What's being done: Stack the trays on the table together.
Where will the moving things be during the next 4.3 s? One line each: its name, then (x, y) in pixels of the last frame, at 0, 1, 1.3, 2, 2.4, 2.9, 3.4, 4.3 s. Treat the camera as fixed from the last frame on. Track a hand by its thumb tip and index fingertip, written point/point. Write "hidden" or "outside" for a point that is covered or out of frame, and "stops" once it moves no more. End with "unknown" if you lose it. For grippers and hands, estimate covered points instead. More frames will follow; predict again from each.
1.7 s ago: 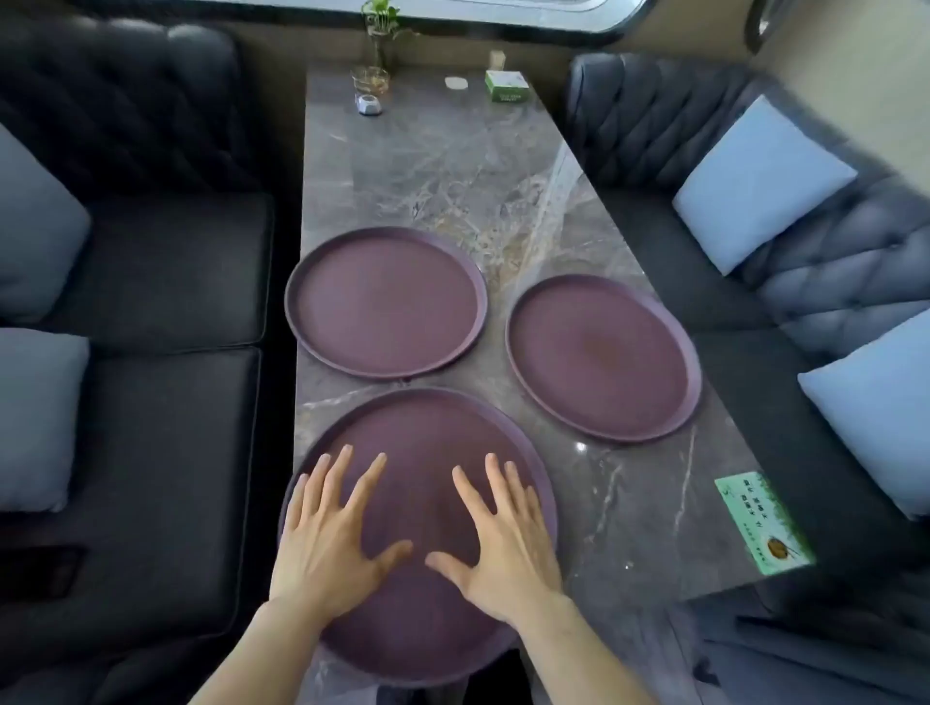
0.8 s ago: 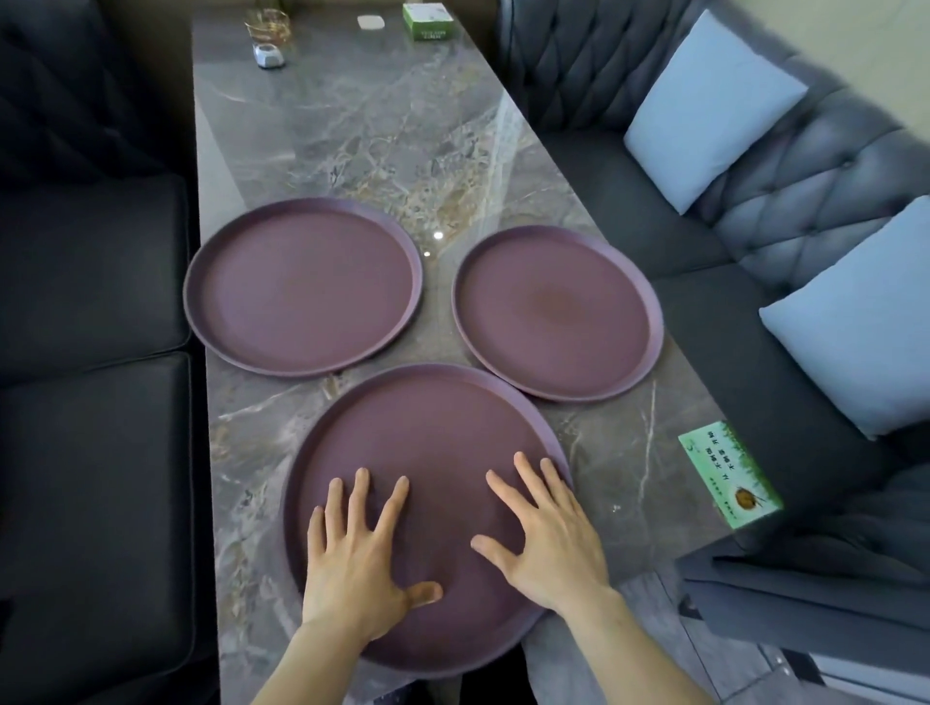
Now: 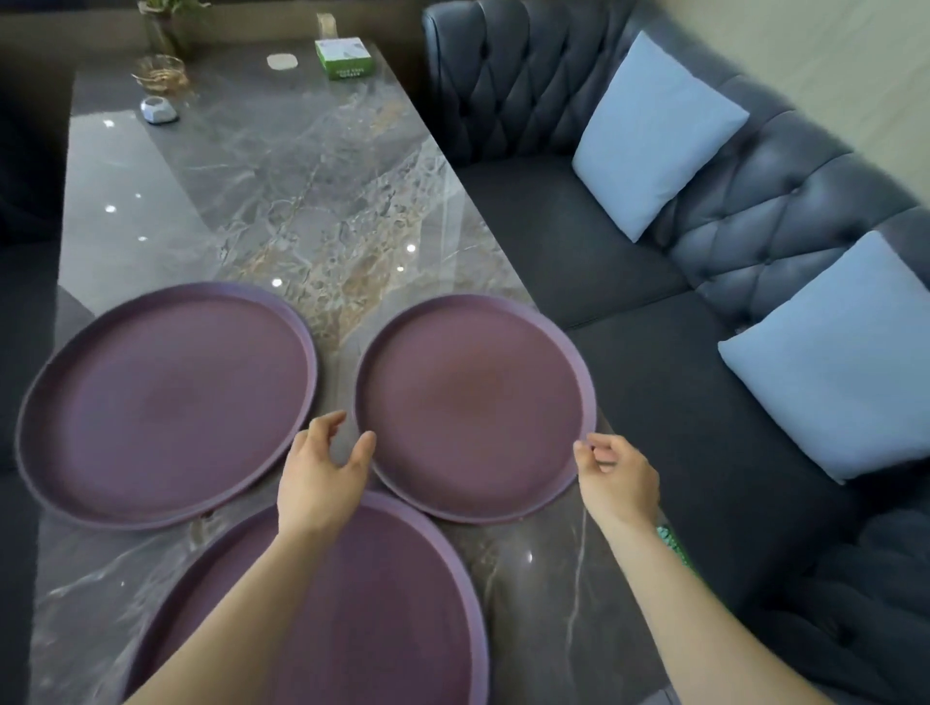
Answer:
round purple tray: (474, 407) (471, 405) (414, 465) (329, 667) (334, 663) (341, 656) (347, 653) (386, 541)
left hand: (369, 434)/(344, 414) (385, 368)/(334, 346) (275, 433)/(232, 409) (137, 702)/(114, 669) (133, 699)/(115, 660) (116, 692)/(119, 663) (119, 691)/(118, 675) (183, 573)/(181, 603)
right hand: (581, 442)/(583, 441) (564, 365)/(600, 362) (528, 419)/(558, 406) (444, 625)/(475, 594) (450, 639)/(481, 598) (481, 643)/(485, 591) (487, 645)/(478, 597) (482, 486)/(500, 458)

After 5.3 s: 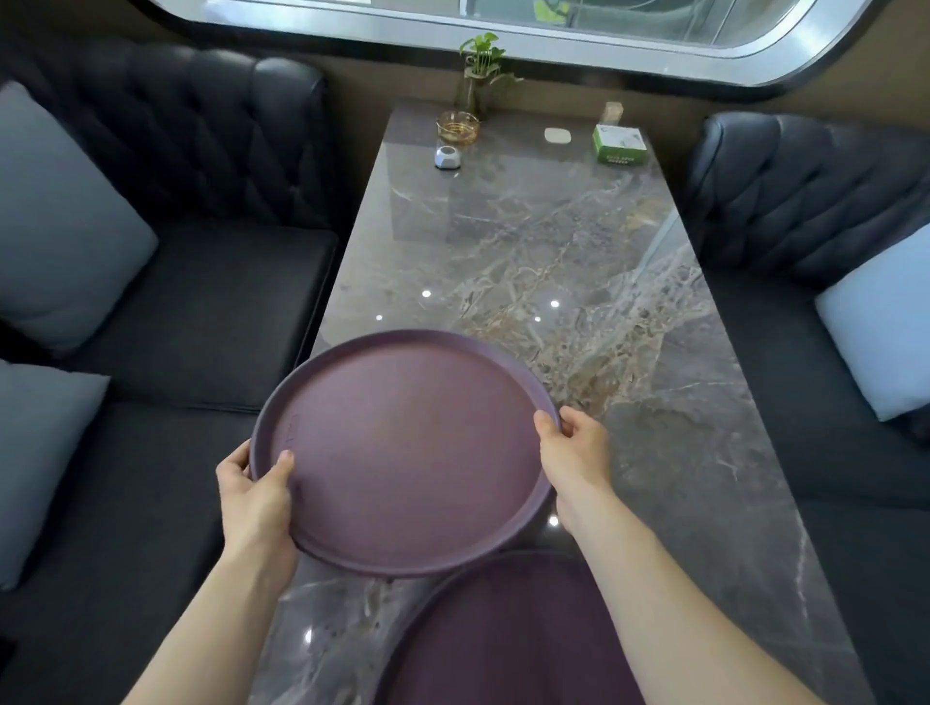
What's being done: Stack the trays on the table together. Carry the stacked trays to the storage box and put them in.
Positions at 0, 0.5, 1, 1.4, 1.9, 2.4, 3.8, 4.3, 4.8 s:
round purple tray: (404, 451) (495, 627) outside outside outside outside outside outside outside
left hand: (285, 449)/(262, 436) (345, 560)/(333, 529) outside/(384, 695) outside/(387, 701) outside/(382, 683) outside/(382, 680) (344, 625)/(318, 638) outside unknown
right hand: (543, 414)/(554, 416) (696, 641)/(702, 648) outside outside outside outside outside outside unknown

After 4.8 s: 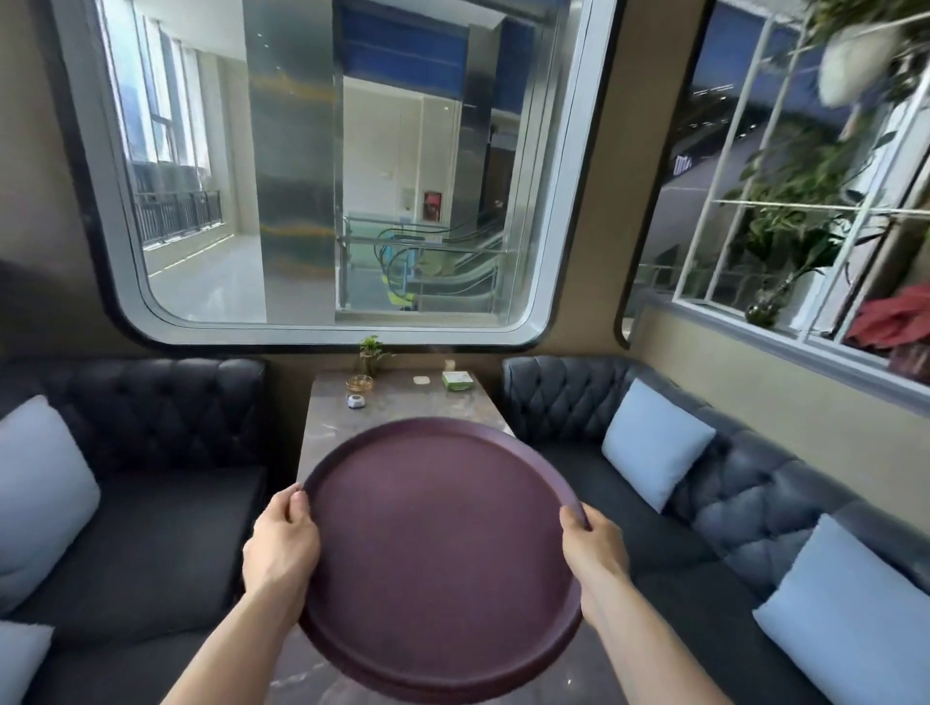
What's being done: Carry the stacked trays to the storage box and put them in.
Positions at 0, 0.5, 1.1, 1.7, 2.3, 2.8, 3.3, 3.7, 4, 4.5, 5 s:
round purple tray: (440, 554) (655, 572) outside outside hidden hidden hidden hidden hidden hidden hidden
left hand: (295, 497)/(302, 485) (513, 493)/(502, 481) (885, 565)/(865, 546) outside unknown
right hand: (571, 508)/(573, 503) (801, 546)/(797, 549) outside unknown

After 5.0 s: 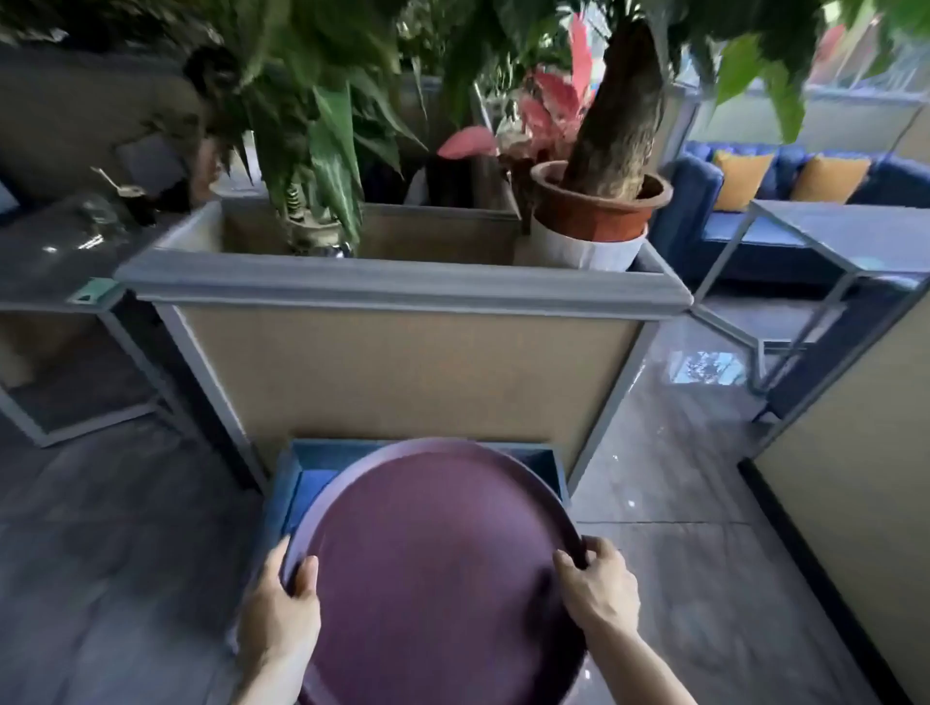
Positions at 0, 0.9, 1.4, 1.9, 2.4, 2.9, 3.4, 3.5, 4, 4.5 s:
left hand: (307, 561)/(287, 543) (327, 572)/(322, 578) (322, 573)/(319, 570) (324, 572)/(314, 571) (323, 573)/(314, 567) (323, 572)/(314, 564) (329, 571)/(316, 562) (328, 570)/(318, 564) (384, 577)/(364, 528) (428, 605)/(398, 532)
right hand: (556, 552)/(575, 545) (543, 574)/(536, 559) (542, 577)/(531, 563) (537, 576)/(531, 565) (539, 578)/(534, 568) (535, 576)/(531, 564) (536, 574)/(530, 557) (535, 573)/(530, 555) (478, 582)/(502, 522) (449, 618)/(475, 535)

